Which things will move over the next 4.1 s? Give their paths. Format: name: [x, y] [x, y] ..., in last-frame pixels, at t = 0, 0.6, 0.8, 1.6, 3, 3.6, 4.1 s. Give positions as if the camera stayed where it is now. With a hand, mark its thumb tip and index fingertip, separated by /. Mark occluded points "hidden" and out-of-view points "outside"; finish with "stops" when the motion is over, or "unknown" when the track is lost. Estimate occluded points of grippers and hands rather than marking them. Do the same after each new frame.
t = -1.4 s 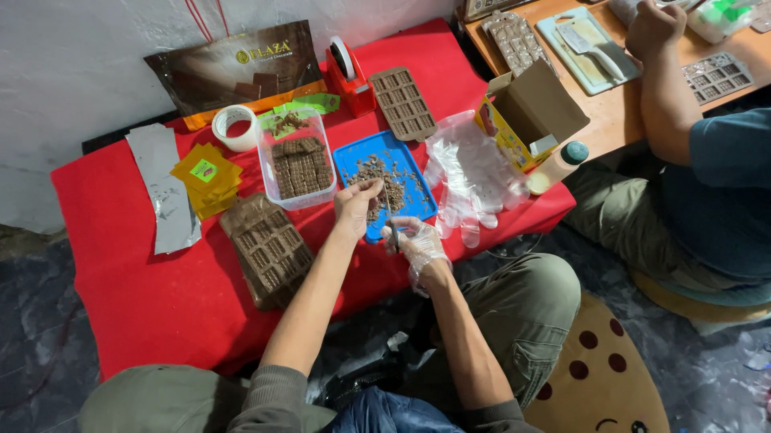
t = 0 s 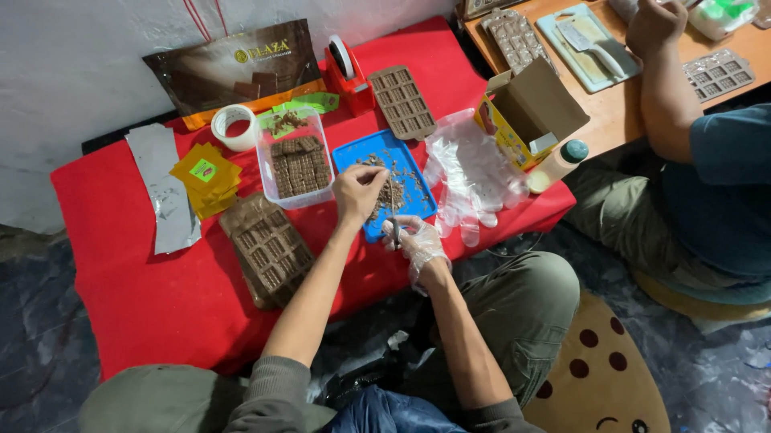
left hand: [386, 174]/[383, 169] [385, 174]/[373, 166] [386, 176]/[375, 170] [381, 179]/[372, 175] [382, 180]/[374, 175] [367, 210]/[370, 193] [381, 202]/[380, 191]

